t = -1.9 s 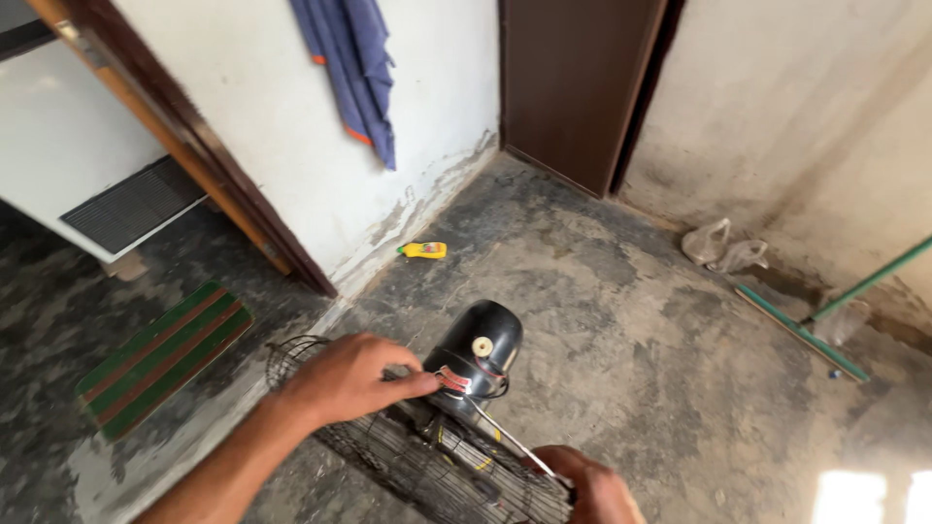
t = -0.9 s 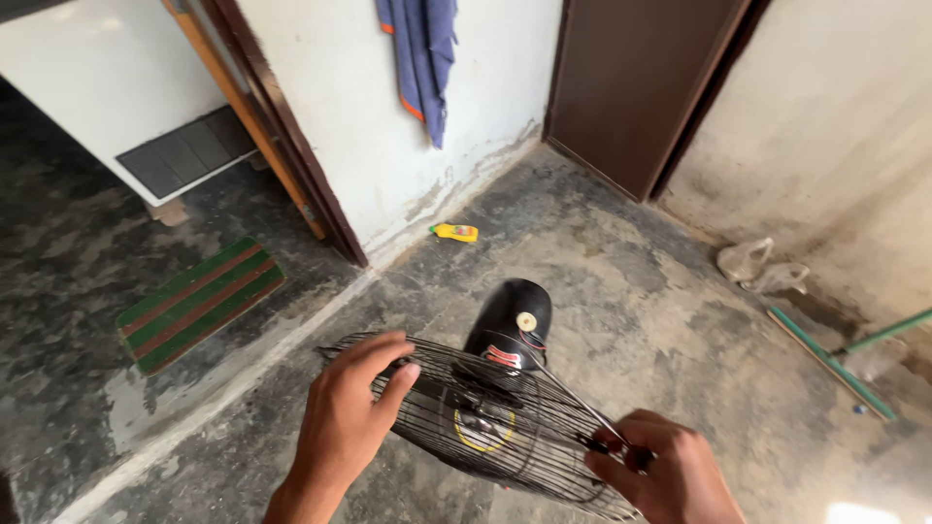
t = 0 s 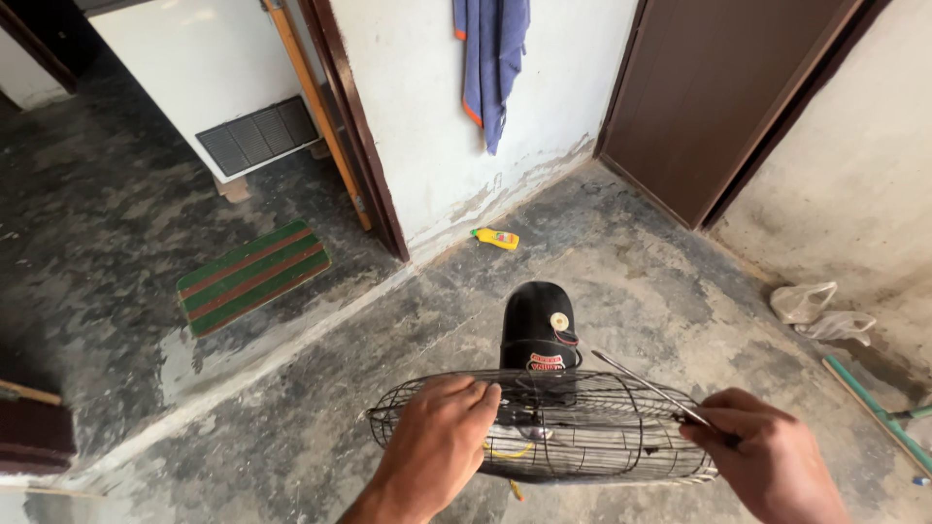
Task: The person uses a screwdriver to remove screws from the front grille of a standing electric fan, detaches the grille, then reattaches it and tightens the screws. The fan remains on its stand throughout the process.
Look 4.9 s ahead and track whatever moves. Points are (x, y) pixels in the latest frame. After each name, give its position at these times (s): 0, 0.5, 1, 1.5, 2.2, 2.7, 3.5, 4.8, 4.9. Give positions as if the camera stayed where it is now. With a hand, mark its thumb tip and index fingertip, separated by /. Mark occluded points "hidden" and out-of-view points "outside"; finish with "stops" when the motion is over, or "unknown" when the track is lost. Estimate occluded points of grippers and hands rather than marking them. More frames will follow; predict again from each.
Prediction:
black pedestal fan: (536, 408) (533, 399) (540, 400) (518, 396) (518, 396) (518, 396) (538, 418) stops
long screwdriver with black and yellow handle: (673, 402) (671, 368) (692, 356) (608, 350) (652, 329) (664, 242) (601, 310) (605, 303) (615, 297)
left hand: (474, 425)/(489, 390) (500, 416)/(500, 394) (536, 434)/(513, 393) (642, 364)/(651, 364) (627, 341)/(621, 334) (690, 349)/(675, 349) (675, 389)/(632, 393) (664, 388)/(620, 394) (666, 387)/(623, 392)
right hand: (683, 426)/(693, 418) (679, 390)/(688, 382) (698, 387)/(695, 379) (658, 394)/(631, 376) (684, 306)/(655, 315) (669, 230)/(643, 236) (605, 309)/(590, 311) (595, 293)/(587, 300) (606, 288)/(596, 295)

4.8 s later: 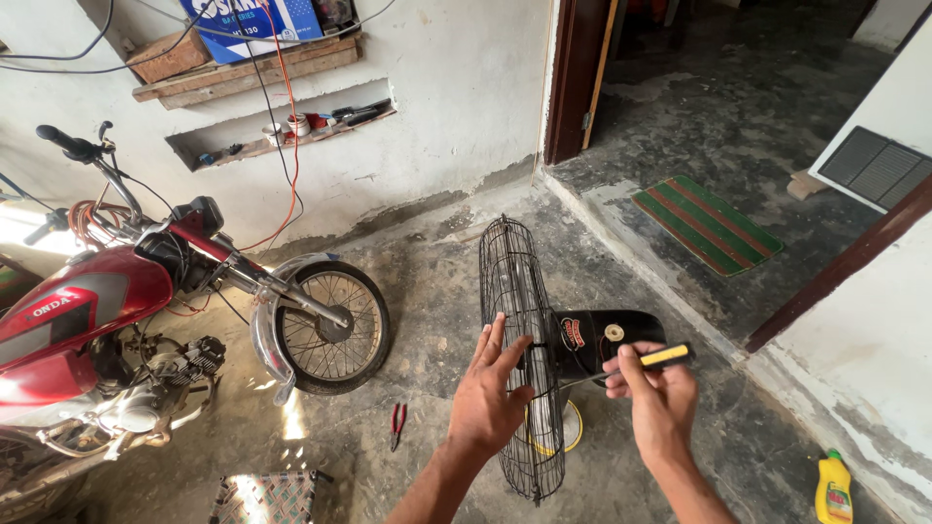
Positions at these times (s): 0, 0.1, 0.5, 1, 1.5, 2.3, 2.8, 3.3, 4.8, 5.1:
black pedestal fan: (532, 352) (531, 352) (529, 353) (534, 359) (538, 366) (543, 375) (542, 366) (553, 362) (545, 310) (545, 310)
long screwdriver with black and yellow handle: (619, 368) (619, 361) (642, 372) (568, 379) (581, 401) (609, 403) (630, 404) (625, 429) (472, 315) (461, 319)
left hand: (528, 392)/(525, 335) (529, 393)/(526, 336) (530, 395)/(525, 339) (523, 406)/(502, 334) (535, 434)/(520, 368) (522, 429)/(517, 379) (466, 406)/(473, 371) (420, 383)/(431, 355) (460, 280)/(467, 285) (450, 267)/(458, 273)
right hand: (626, 351)/(621, 351) (624, 343)/(620, 342) (625, 346)/(622, 351) (517, 392)/(562, 358) (526, 407)/(573, 357) (555, 418)/(588, 352) (573, 417)/(608, 353) (578, 408)/(618, 389) (468, 329)/(481, 339) (468, 370)/(477, 374)

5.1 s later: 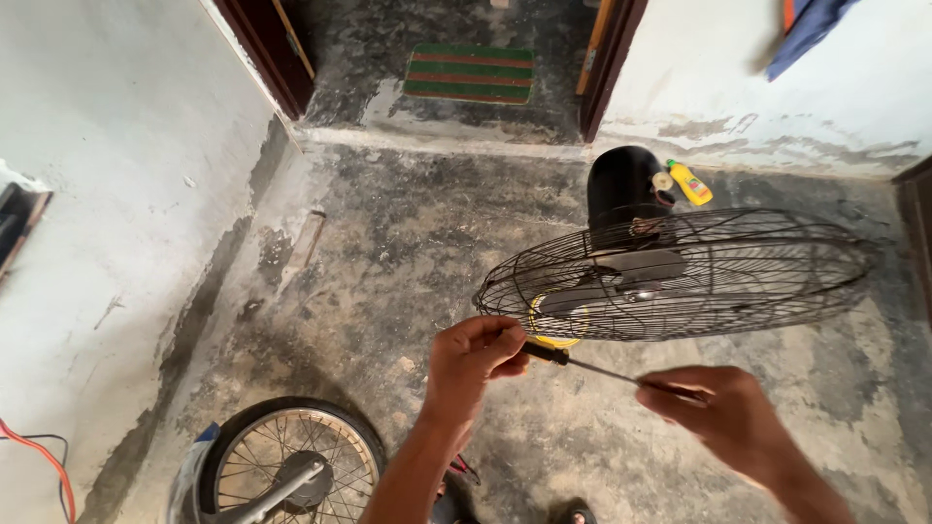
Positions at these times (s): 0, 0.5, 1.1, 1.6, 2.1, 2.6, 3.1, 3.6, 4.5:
black pedestal fan: (644, 269) (644, 269) (644, 269) (620, 317) (657, 314) (640, 314) (633, 338) (628, 341) (631, 327)
long screwdriver with black and yellow handle: (580, 362) (601, 337) (617, 359) (591, 353) (614, 351) (594, 370) (599, 373) (602, 371) (682, 384)
left hand: (517, 330)/(520, 325) (553, 332)/(568, 338) (594, 345)/(600, 327) (573, 286)/(588, 279) (573, 280)/(578, 268) (593, 285)/(594, 284) (598, 312)/(598, 306) (591, 314)/(597, 308) (594, 298)/(597, 293)
right hand: (642, 395)/(640, 387) (614, 346)/(601, 339) (612, 355)/(606, 345) (589, 364)/(586, 364) (614, 362)/(617, 373) (589, 365)/(581, 365) (592, 364)/(581, 363) (594, 361)/(585, 361) (669, 356)/(663, 357)

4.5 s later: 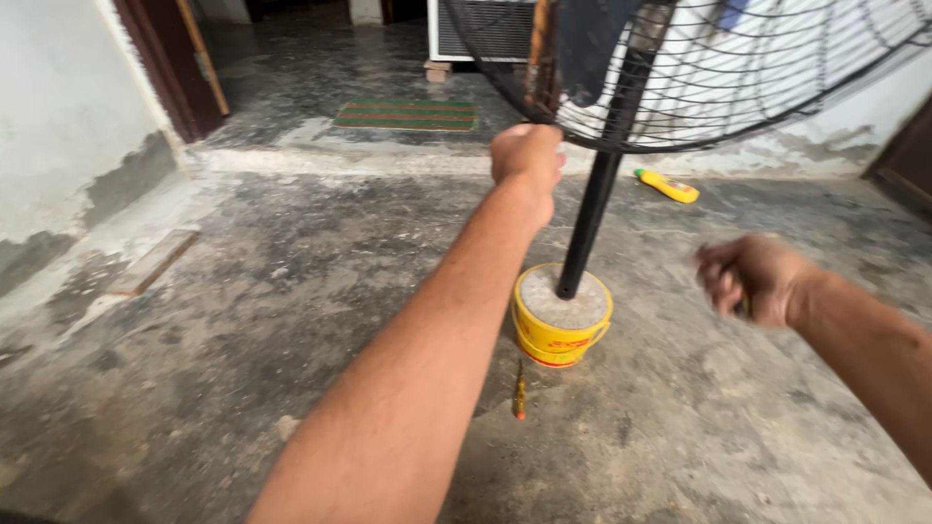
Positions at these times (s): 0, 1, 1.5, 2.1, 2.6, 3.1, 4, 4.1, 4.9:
black pedestal fan: (648, 51) (644, 51) (645, 35) outside outside outside outside outside outside
long screwdriver with black and yellow handle: (740, 291) outside outside outside outside outside outside outside outside
left hand: (558, 134)/(560, 132) (532, 113)/(535, 101) (488, 90)/(491, 86) (840, 59)/outside (819, 81)/outside (830, 76)/outside (658, 19)/outside (650, 33)/outside (711, 17)/outside
right hand: (699, 252)/(690, 256) outside outside outside/(918, 51) (922, 71)/(897, 59) (931, 67)/(913, 70) (879, 8)/outside (887, 2)/outside (914, 16)/outside

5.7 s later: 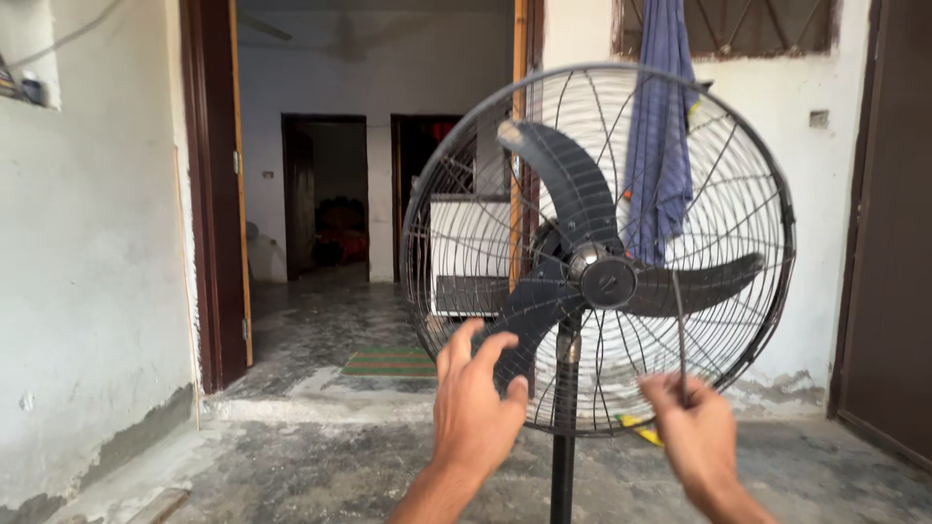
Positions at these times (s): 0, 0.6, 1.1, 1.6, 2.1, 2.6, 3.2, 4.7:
long screwdriver with black and yellow handle: (681, 371) (516, 411) outside outside outside outside outside outside
left hand: (521, 388)/(514, 345) (516, 400)/(530, 413) (457, 523)/outside outside outside outside outside outside
right hand: (647, 386)/(649, 392) (515, 463)/(519, 457) (456, 458)/(465, 474) outside outside outside outside outside

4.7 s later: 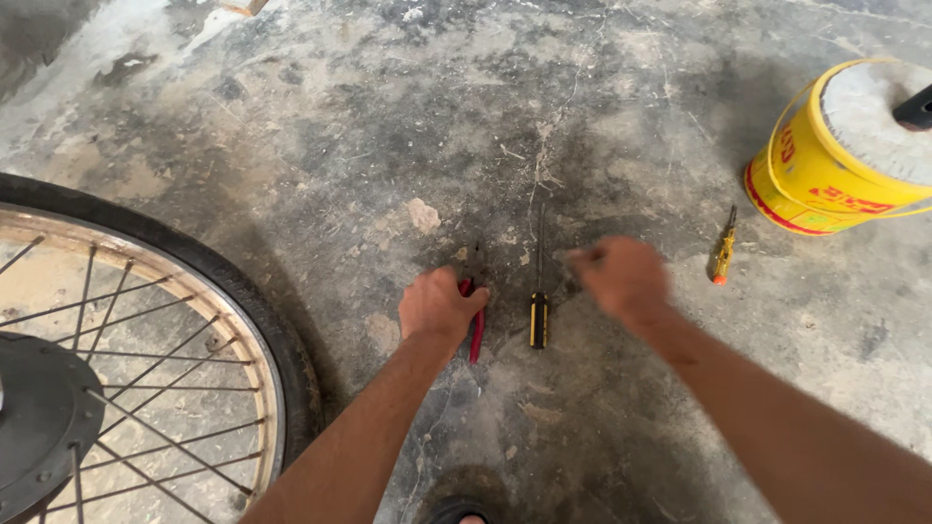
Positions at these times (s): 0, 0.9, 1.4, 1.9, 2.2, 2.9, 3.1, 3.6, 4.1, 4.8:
long screwdriver with black and yellow handle: (539, 288) (539, 291) (538, 286) (552, 342) (552, 342) (552, 342) (552, 342) hidden hidden hidden
small yellow tester screwdriver: (724, 250) (589, 255) (548, 289) (563, 339) (563, 339) (563, 339) (563, 339) hidden hidden hidden
left hand: (486, 293)/(455, 297) (562, 344)/(545, 287) (552, 354)/(545, 290) (642, 301)/(636, 215) (804, 283)/(772, 185) unknown
right hand: (572, 260)/(589, 272) (589, 279)/(594, 276) (558, 313)/(564, 308) (671, 296)/(676, 286) (809, 277)/(807, 250) outside unknown

